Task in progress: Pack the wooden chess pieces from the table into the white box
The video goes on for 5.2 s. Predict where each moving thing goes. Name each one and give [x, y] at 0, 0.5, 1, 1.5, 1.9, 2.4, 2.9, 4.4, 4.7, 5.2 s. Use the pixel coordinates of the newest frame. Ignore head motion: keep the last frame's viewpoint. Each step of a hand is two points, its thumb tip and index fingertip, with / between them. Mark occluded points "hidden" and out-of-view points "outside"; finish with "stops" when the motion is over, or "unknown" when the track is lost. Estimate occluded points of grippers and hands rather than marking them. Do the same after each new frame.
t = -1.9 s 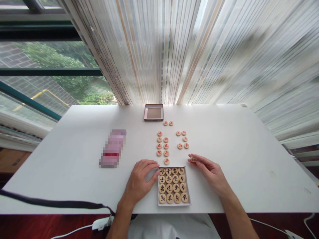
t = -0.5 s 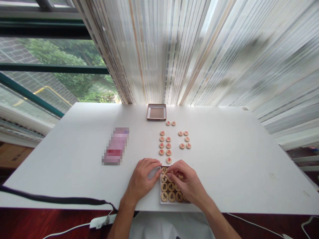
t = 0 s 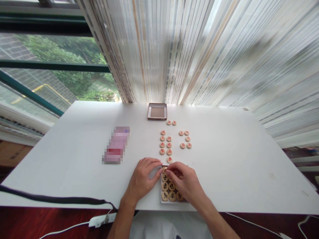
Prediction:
round wooden chess piece with red character: [174, 123] [174, 123] [174, 123] [174, 123] [174, 123] [174, 123] [174, 123] [197, 167] [195, 167] [195, 169]
left hand: [161, 169]/[163, 165] [160, 170]/[163, 165] [161, 170]/[164, 164] [161, 172]/[164, 165] [163, 173]/[165, 166] [164, 173]/[169, 167] stops
right hand: [168, 170]/[167, 172] [168, 169]/[166, 171] [168, 173]/[164, 172] [169, 174]/[165, 173] [169, 173]/[165, 171] [170, 173]/[165, 171] [190, 149]/[187, 147] [199, 170]/[196, 163] [196, 172]/[194, 164] [197, 174]/[195, 167]

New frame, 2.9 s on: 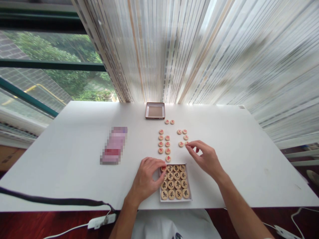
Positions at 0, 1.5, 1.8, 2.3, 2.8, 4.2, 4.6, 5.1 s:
round wooden chess piece with red character: [172, 122] [195, 165] [194, 166] [194, 168] [196, 167] [195, 166] [173, 172] [169, 169]
right hand: [189, 147]/[186, 146] [197, 168]/[194, 161] [195, 170]/[193, 162] [195, 172]/[193, 165] [196, 170]/[194, 165] [196, 170]/[197, 166] [175, 171]/[171, 170] [171, 169]/[170, 170]

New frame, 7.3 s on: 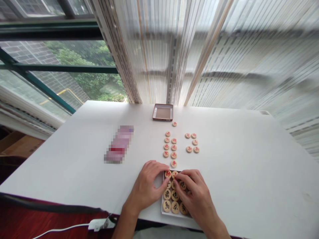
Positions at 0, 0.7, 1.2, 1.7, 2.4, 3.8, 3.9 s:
round wooden chess piece with red character: [194, 135] [194, 135] [194, 135] [195, 135] [204, 129] [183, 149] [188, 146]
left hand: [167, 178]/[170, 171] [167, 178]/[170, 170] [165, 169]/[167, 160] [173, 116]/[172, 117] [168, 125]/[168, 124] [181, 155]/[182, 146] [175, 147]/[176, 138]
right hand: [179, 181]/[175, 178] [202, 165]/[197, 160] [199, 132]/[196, 130] [197, 133]/[194, 132] [205, 133]/[202, 128] [186, 154]/[184, 148] [189, 151]/[186, 145]

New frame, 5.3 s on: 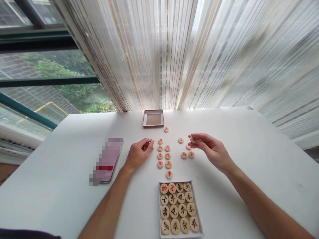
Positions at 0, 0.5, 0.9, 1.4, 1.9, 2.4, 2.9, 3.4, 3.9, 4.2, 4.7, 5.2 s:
round wooden chess piece with red character: [192, 139] [188, 147] [187, 176] [179, 186] stops
round wooden chess piece with red character: [160, 148] [160, 148] [160, 148] [160, 148] [160, 148] [160, 148] [160, 148] [160, 148] [154, 148] [153, 148] [157, 142] [175, 159]
left hand: [153, 143]/[153, 144] [153, 143]/[153, 143] [153, 142]/[153, 143] [153, 142]/[153, 143] [154, 142]/[154, 143] [154, 142]/[154, 143] [154, 143]/[154, 143] [160, 148]/[162, 145] [157, 149]/[157, 145] [157, 150]/[156, 145] [159, 146]/[157, 139] [177, 165]/[178, 154]
right hand: [197, 140]/[192, 136] [193, 152]/[190, 150] [186, 179]/[186, 178] [185, 186]/[183, 187] [183, 190]/[184, 192] [181, 187]/[183, 190] [183, 172]/[184, 174] [184, 165]/[183, 165] [184, 163]/[183, 163] [185, 163]/[184, 163] [186, 162]/[182, 160] [183, 164]/[180, 158]

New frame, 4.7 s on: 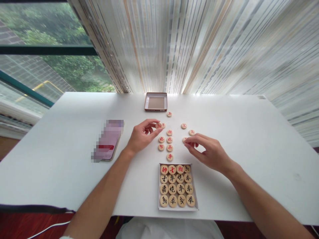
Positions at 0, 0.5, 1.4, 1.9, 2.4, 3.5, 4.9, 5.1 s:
round wooden chess piece with red character: [159, 125] [178, 143] [187, 134] [189, 134] [186, 138] [188, 168] stops
left hand: [162, 129]/[159, 123] [179, 149]/[181, 138] [180, 168]/[177, 154] [172, 174]/[166, 161] [172, 173]/[164, 163] [173, 175]/[174, 168] [181, 175]/[179, 167] [182, 176]/[179, 166]
right hand: [188, 146]/[185, 145] [186, 148]/[183, 142] [191, 137]/[187, 129] [191, 137]/[189, 132] [188, 140]/[189, 136] [190, 171]/[190, 171] [193, 173]/[192, 173] [193, 173]/[194, 173]

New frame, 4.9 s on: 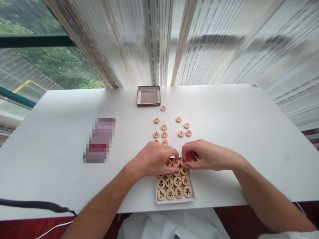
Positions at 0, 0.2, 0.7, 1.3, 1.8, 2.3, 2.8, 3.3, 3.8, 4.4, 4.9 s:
round wooden chess piece with red character: [157, 120] [157, 120] [157, 120] [157, 120] [155, 120] [164, 126] [176, 138] [174, 142] [197, 156] [194, 160] [193, 159]
left hand: [177, 168]/[175, 160] [178, 170]/[175, 160] [155, 126]/[157, 124] [157, 122]/[159, 116] [156, 123]/[157, 118] [167, 131]/[165, 121] [179, 144]/[178, 135] [177, 151]/[179, 140] [160, 171]/[162, 162] [158, 169]/[164, 162] [158, 168]/[163, 161]
right hand: [188, 165]/[188, 165] [189, 165]/[189, 165] [184, 138]/[186, 140] [186, 128]/[185, 130] [184, 129]/[184, 130] [184, 132]/[182, 129] [180, 139]/[179, 136] [178, 144]/[177, 140] [200, 162]/[197, 153] [194, 165]/[192, 155] [193, 165]/[191, 154]

